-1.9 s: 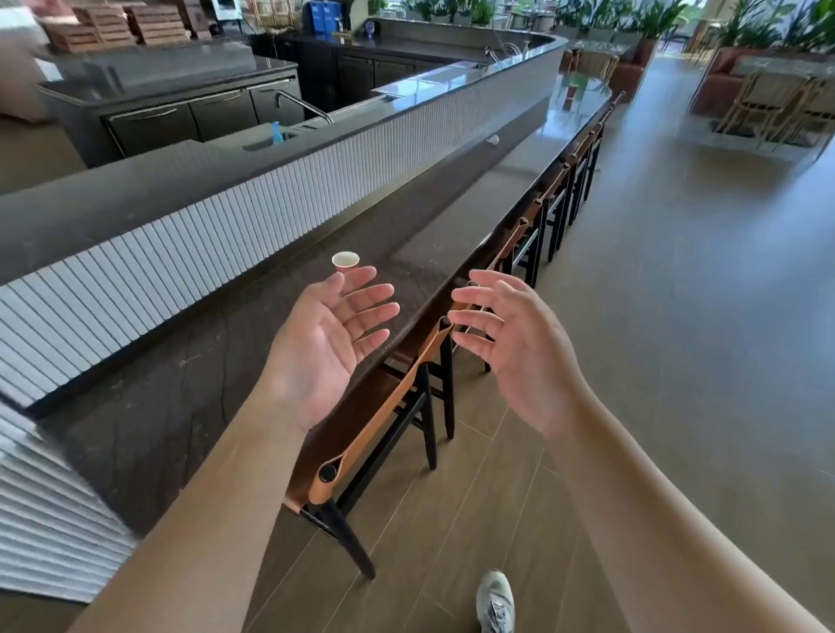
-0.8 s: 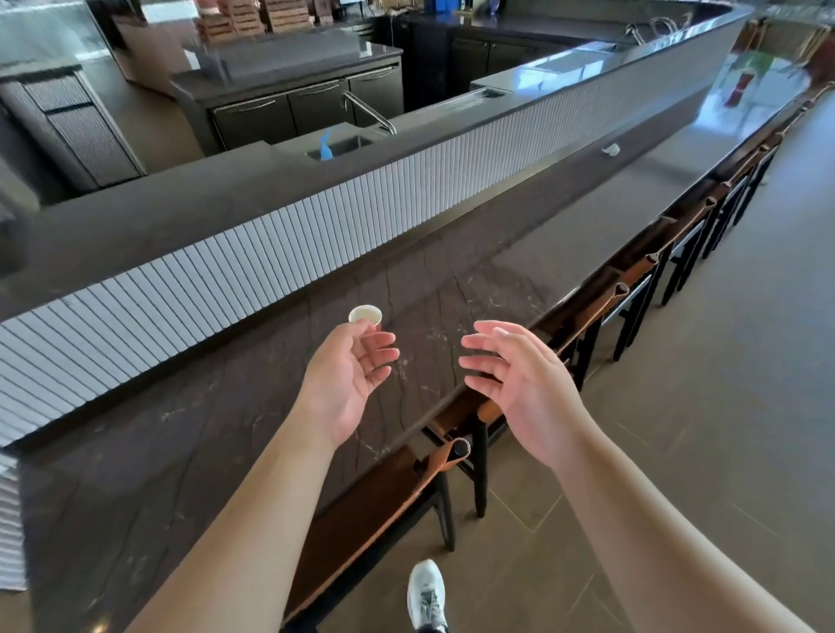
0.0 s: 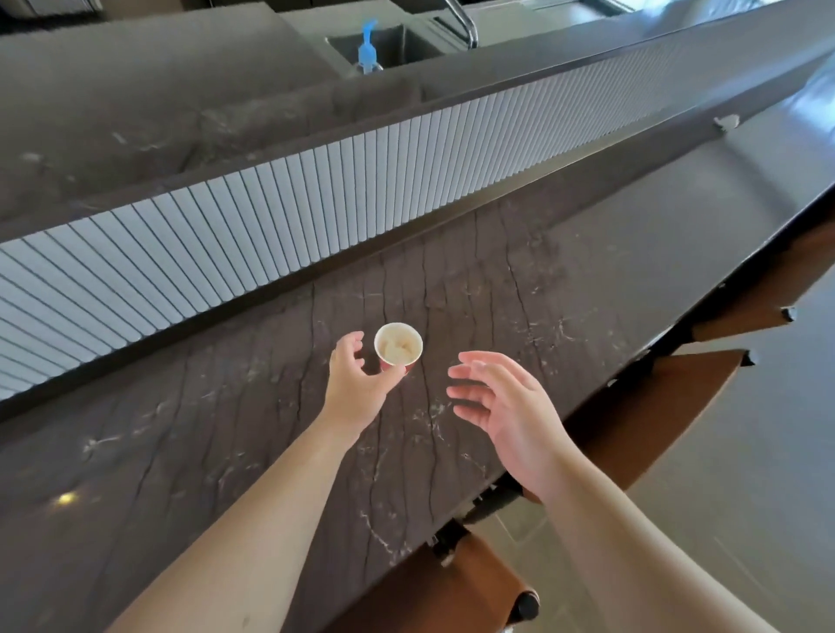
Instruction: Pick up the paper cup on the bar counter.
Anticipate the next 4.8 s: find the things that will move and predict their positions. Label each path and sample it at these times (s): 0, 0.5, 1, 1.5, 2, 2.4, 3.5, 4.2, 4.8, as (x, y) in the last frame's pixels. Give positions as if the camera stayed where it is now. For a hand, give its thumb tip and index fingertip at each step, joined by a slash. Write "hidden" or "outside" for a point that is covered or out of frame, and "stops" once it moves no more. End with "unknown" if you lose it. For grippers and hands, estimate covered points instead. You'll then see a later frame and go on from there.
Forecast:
red paper cup: (398, 347) (404, 347) (448, 349) (563, 350) outside outside outside outside outside
left hand: (402, 365)/(363, 332) (426, 363)/(379, 313) (467, 375)/(432, 316) (583, 385)/(543, 307) outside/(818, 334) outside outside outside outside
right hand: (473, 369)/(457, 360) (476, 361)/(462, 353) (512, 349)/(491, 339) (696, 383)/(658, 357) outside outside outside outside outside

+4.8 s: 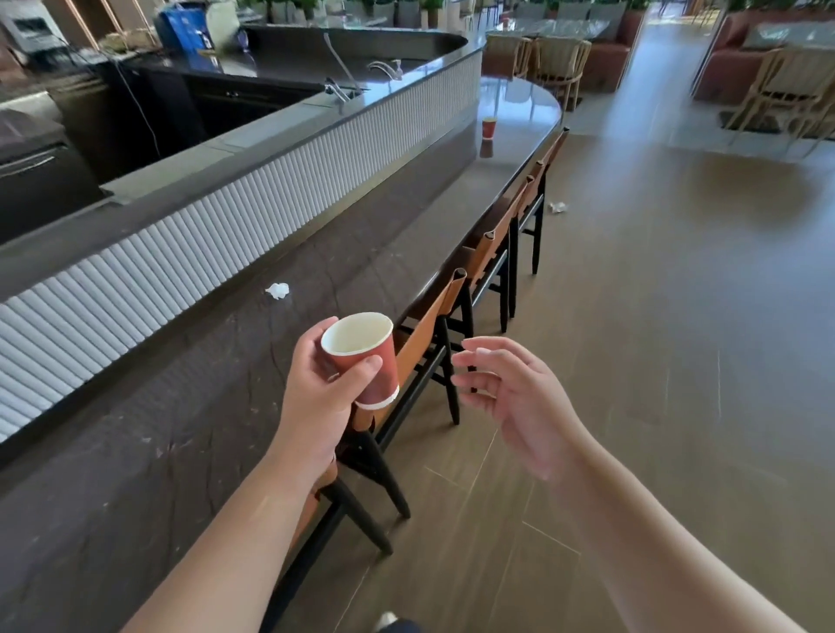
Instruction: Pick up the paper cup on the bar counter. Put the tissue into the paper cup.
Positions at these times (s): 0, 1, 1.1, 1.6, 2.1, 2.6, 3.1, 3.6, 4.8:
red paper cup: (364, 359) (303, 232) (291, 233) (252, 242) (256, 256) (246, 268) (247, 259) (261, 258) (516, 145)
small crumpled white tissue: (278, 290) (278, 290) (278, 290) (278, 290) (275, 292) (287, 315) (233, 234) (256, 256) (498, 151)
left hand: (381, 364)/(339, 314) (311, 229)/(285, 217) (299, 233)/(271, 220) (261, 239)/(232, 232) (268, 254)/(240, 250) (258, 262)/(228, 270) (263, 257)/(228, 254) (277, 252)/(239, 248) (528, 145)/(502, 129)
right hand: (477, 354)/(459, 345) (359, 213)/(350, 212) (345, 215)/(336, 216) (304, 234)/(297, 236) (276, 275)/(268, 276) (290, 296)/(284, 302) (228, 219)/(228, 210) (248, 228)/(244, 223) (545, 118)/(540, 120)

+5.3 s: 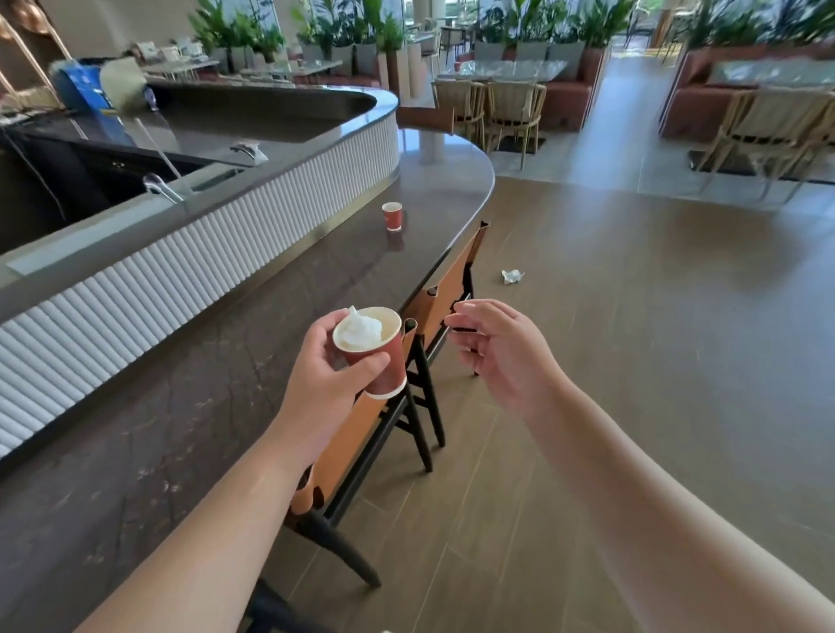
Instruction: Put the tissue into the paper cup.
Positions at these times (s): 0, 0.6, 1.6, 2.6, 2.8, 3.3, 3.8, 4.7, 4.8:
red paper cup: (373, 352) (419, 247) (469, 175) (433, 164) (419, 166) (395, 167) (388, 166) (380, 165) (381, 163)
small crumpled white tissue: (360, 329) (409, 217) (468, 151) (429, 147) (414, 151) (390, 154) (383, 157) stops
red paper cup: (393, 217) (393, 217) (393, 217) (393, 217) (393, 217) (393, 217) (393, 217) (387, 190) (388, 184)
left hand: (386, 362)/(357, 311) (427, 246)/(411, 223) (476, 172)/(460, 161) (439, 159)/(418, 159) (425, 161)/(405, 163) (402, 163)/(381, 165) (394, 163)/(374, 164) stops
right hand: (460, 310)/(452, 308) (473, 229)/(469, 229) (512, 167)/(507, 169) (464, 151)/(461, 152) (448, 152)/(445, 154) (421, 187)/(418, 186) (401, 209)/(394, 202) (390, 193)/(382, 181) (389, 186)/(380, 177)

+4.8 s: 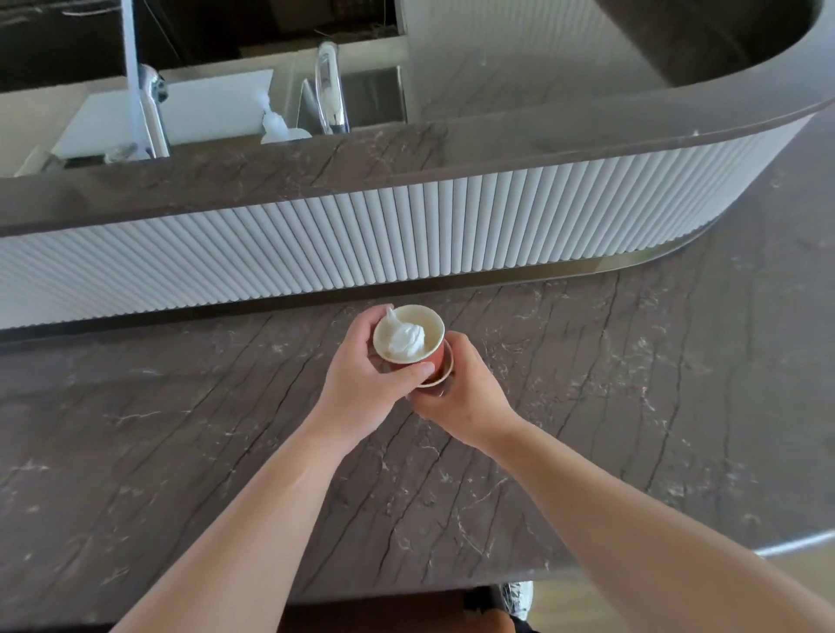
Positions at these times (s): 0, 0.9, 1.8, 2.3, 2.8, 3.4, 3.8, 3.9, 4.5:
red paper cup: (412, 343) (413, 383) outside outside outside outside outside outside outside
small crumpled white tissue: (404, 338) (407, 367) outside outside outside outside outside outside outside
red paper cup: (437, 369) (412, 427) outside outside outside outside outside outside outside
left hand: (435, 371)/(402, 309) (428, 428)/(419, 337) outside outside outside outside outside outside outside
right hand: (407, 392)/(428, 345) (391, 428)/(435, 369) outside outside outside outside outside outside outside

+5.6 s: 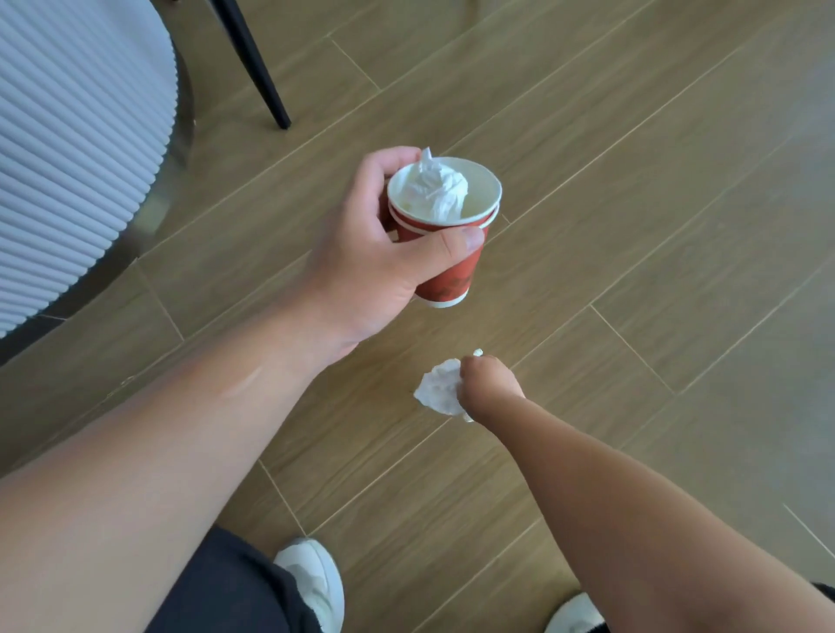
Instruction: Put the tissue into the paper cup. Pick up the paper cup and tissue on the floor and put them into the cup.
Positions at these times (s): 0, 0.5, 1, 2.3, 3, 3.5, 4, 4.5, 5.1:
large crumpled white tissue: (444, 388) outside hidden hidden hidden hidden hidden hidden hidden
right hand: (468, 396)/(467, 381) outside unknown

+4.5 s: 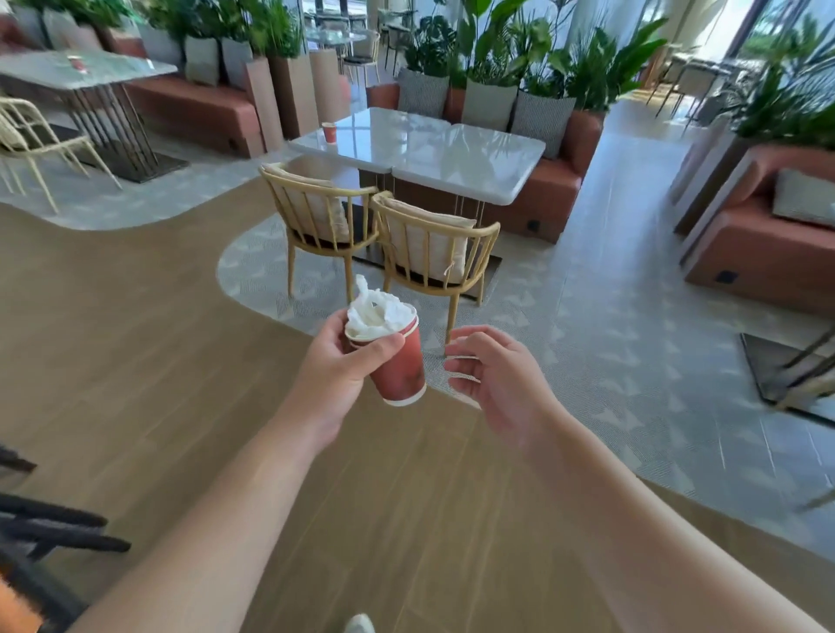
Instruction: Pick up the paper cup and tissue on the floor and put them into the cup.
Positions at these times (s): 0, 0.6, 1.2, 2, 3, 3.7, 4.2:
red paper cup: (386, 342) (350, 216) (400, 154) (303, 117) (276, 86) (288, 78) (275, 77)
red paper cup: (397, 373) (355, 236) (406, 169) (309, 128) (281, 94) (291, 87) (276, 83)
large crumpled white tissue: (378, 313) (345, 196) (394, 138) (297, 105) (272, 78) (285, 70) (274, 71)
left hand: (400, 341)/(379, 307) (360, 206)/(351, 195) (410, 146)/(392, 140) (307, 104)/(296, 110) (279, 77)/(273, 82) (290, 69)/(285, 76) (279, 71)/(277, 75)
right hand: (454, 349)/(445, 338) (392, 224)/(387, 216) (431, 152)/(425, 148) (332, 128)/(326, 129) (303, 97)/(300, 97) (320, 95)/(318, 96) (310, 105)/(308, 105)

